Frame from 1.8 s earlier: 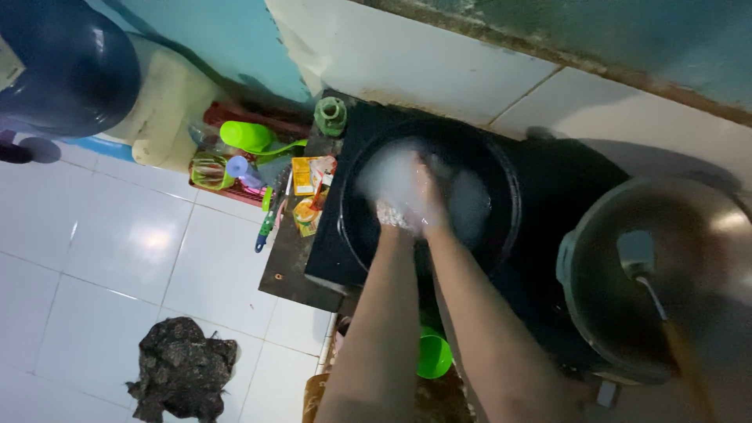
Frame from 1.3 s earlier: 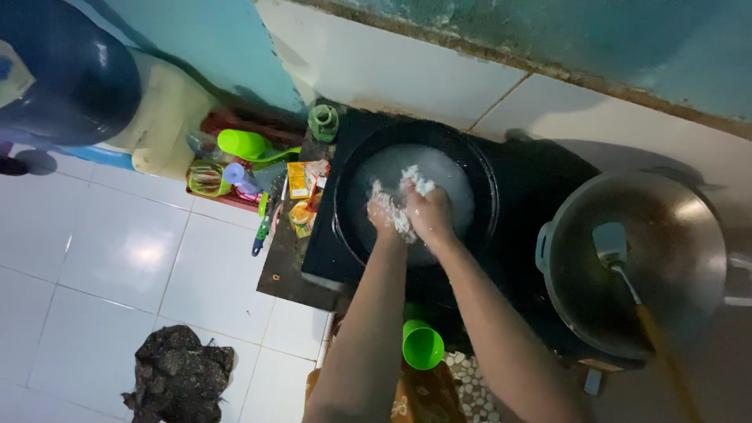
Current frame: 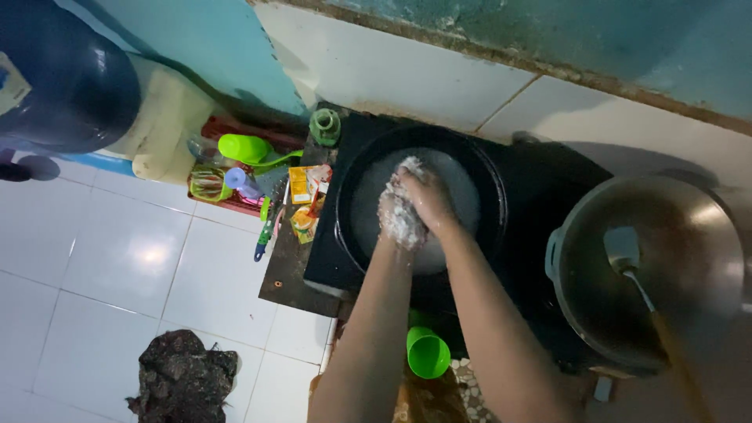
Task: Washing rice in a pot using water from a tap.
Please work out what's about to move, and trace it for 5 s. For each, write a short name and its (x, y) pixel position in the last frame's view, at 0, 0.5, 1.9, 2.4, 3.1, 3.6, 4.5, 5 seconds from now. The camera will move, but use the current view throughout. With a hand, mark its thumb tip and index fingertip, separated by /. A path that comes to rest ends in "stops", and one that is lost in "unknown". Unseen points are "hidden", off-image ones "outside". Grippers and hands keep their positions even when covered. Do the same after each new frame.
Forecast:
white rice: (403, 209) (403, 218) (389, 212) (390, 203) (395, 222) (396, 196) (383, 224) (386, 190)
left hand: (392, 180)/(410, 181) (397, 169)/(421, 179) (364, 198)/(376, 195) (381, 194)/(388, 188) (398, 208)/(395, 213) (398, 193)/(397, 196) (362, 207)/(379, 201) (362, 200)/(380, 197)
right hand: (402, 170)/(399, 181) (405, 147)/(405, 165) (416, 164)/(403, 164) (396, 179)/(399, 188) (433, 172)/(446, 192) (398, 194)/(392, 185) (430, 172)/(452, 186) (394, 183)/(386, 185)

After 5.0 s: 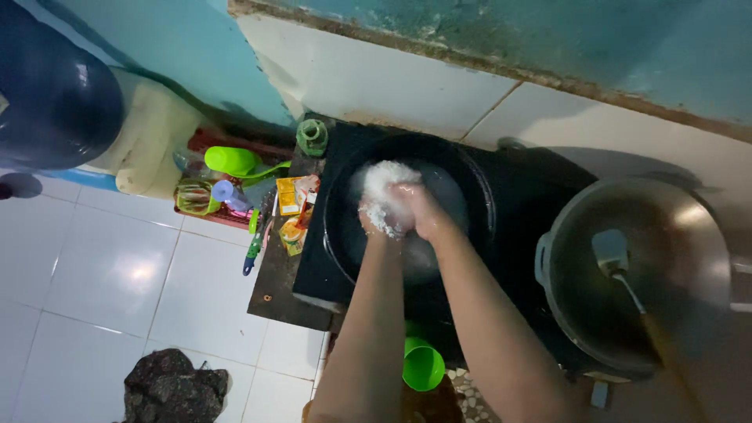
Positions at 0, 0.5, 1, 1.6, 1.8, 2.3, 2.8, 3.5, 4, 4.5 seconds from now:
white rice: (385, 194) (387, 237) (377, 232) (376, 211) (381, 221) (376, 242) (382, 216) (389, 244) (341, 225) (345, 200)
left hand: (361, 204)/(380, 201) (359, 207)/(383, 213) (359, 210)/(377, 213) (369, 207)/(377, 208) (373, 215)/(377, 214) (381, 203)/(381, 202) (376, 205)/(373, 204) (366, 209)/(386, 211) (355, 210)/(349, 201) (337, 210)/(335, 211)
right hand: (393, 186)/(386, 188) (417, 193)/(409, 216) (427, 197)/(440, 215) (370, 213)/(366, 209) (379, 209)/(385, 212) (430, 196)/(441, 211) (407, 181)/(414, 164) (419, 204)/(414, 226) (403, 204)/(414, 216) (356, 183)/(350, 185)

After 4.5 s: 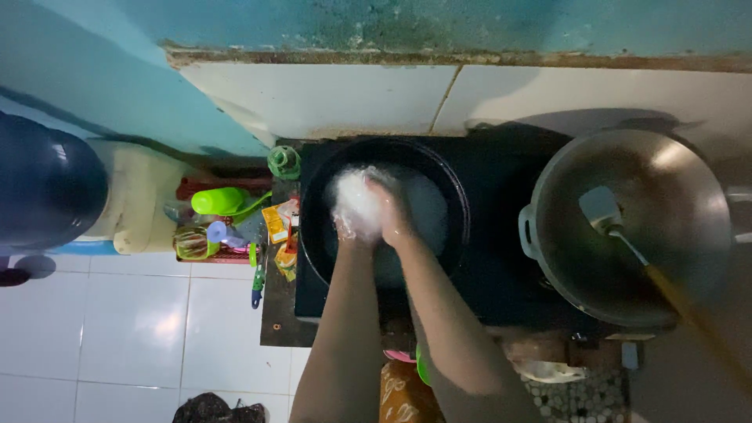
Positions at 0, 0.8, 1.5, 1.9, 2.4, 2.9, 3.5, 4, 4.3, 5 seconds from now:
white rice: (360, 200) (373, 237) (374, 211) (370, 218) (377, 214) (375, 247) (374, 224) (382, 230) hidden hidden
left hand: (354, 210)/(354, 212) (367, 227)/(362, 234) (379, 210)/(381, 219) (370, 197)/(373, 203) (370, 189)/(384, 203) (358, 230)/(368, 225) (368, 218)/(374, 216) (388, 222)/(393, 223) (389, 226)/(388, 228) (394, 262)/(374, 241)
right hand: (365, 181)/(360, 184) (423, 175)/(428, 195) (361, 207)/(366, 189) (386, 187)/(400, 211) (414, 197)/(408, 212) (427, 202)/(445, 218) (370, 221)/(372, 203) (386, 202)/(402, 230) (396, 208)/(408, 215) (398, 230)/(401, 216)

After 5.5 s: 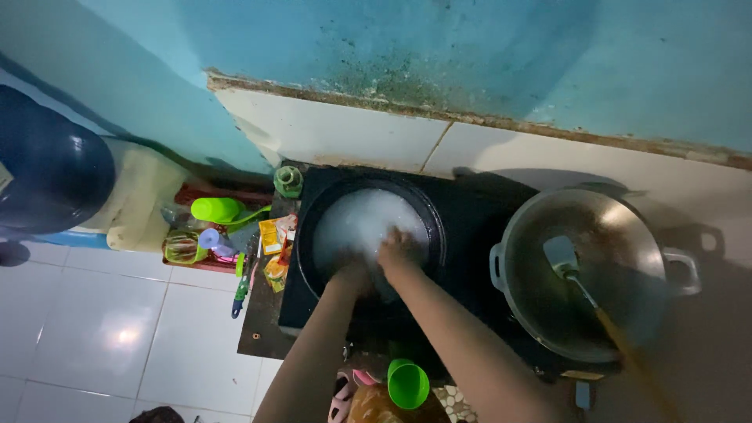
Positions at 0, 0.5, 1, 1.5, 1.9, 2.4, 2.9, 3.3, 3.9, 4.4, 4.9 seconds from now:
black rice cooker pot: (371, 244) (371, 244) (371, 244) (386, 208) (364, 230) (416, 381) outside outside outside outside outside
left hand: (371, 274)/(361, 255) (357, 178)/(362, 174) (375, 162)/(383, 153) (322, 211)/(317, 191) (293, 235)/(283, 228) (314, 342)/(300, 333) outside/(602, 418) outside outside outside outside
right hand: (384, 246)/(387, 233) (420, 163)/(409, 157) (437, 159)/(427, 150) (432, 210)/(444, 187) (414, 232)/(428, 224) (474, 401)/(484, 394) outside outside outside outside outside

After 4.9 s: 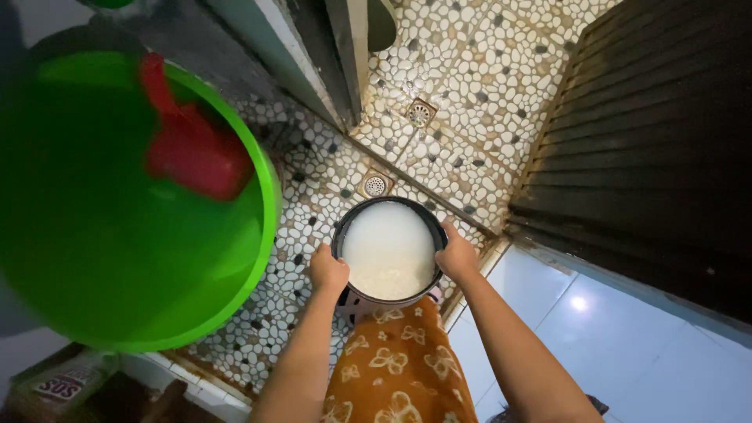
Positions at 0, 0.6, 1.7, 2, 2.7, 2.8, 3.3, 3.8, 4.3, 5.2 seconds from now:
black rice cooker pot: (389, 250) (385, 254) (388, 261) (388, 265) (386, 268) (386, 269) (385, 273) (385, 270) (385, 261) (385, 259)
white rice: (389, 276) (386, 276) (388, 278) (389, 278) (385, 274) (386, 274) (386, 273) (384, 266) (383, 254) (380, 248)
left hand: (340, 259)/(329, 253) (339, 261)/(324, 253) (341, 269)/(331, 259) (344, 272)/(331, 263) (340, 270)/(329, 262) (339, 268)/(328, 261) (336, 268)/(328, 260) (333, 260)/(327, 257) (333, 247)/(324, 247) (332, 243)/(323, 245)
right hand: (443, 254)/(443, 226) (434, 254)/(436, 226) (434, 255)/(436, 231) (433, 258)/(436, 234) (432, 255)/(431, 236) (432, 256)/(431, 237) (431, 255)/(432, 236) (434, 249)/(431, 235) (435, 236)/(432, 232) (431, 230)/(429, 227)

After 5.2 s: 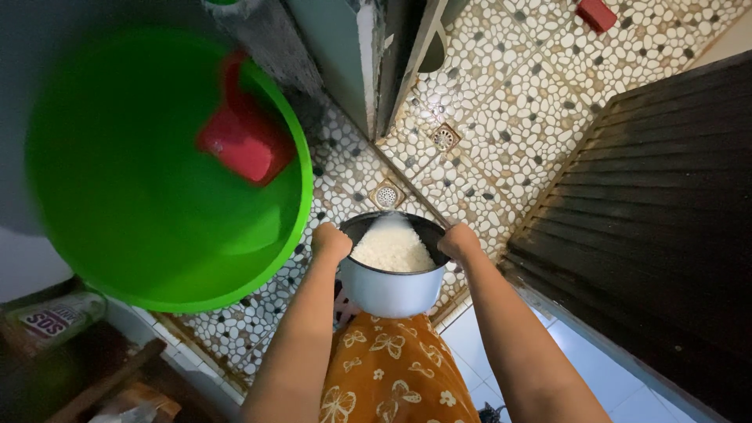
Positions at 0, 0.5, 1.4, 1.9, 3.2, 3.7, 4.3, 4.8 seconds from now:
black rice cooker pot: (394, 263) (391, 262) (397, 230) (502, 152) outside outside outside outside
white rice: (391, 251) (390, 247) (395, 220) (493, 144) outside outside outside outside
left hand: (345, 236)/(336, 237) (341, 237)/(333, 236) (343, 236)/(338, 231) (399, 144)/(385, 144) outside outside outside outside
right hand: (444, 245)/(442, 242) (444, 238)/(448, 241) (456, 241)/(460, 230) (599, 172)/(616, 172) outside outside outside outside

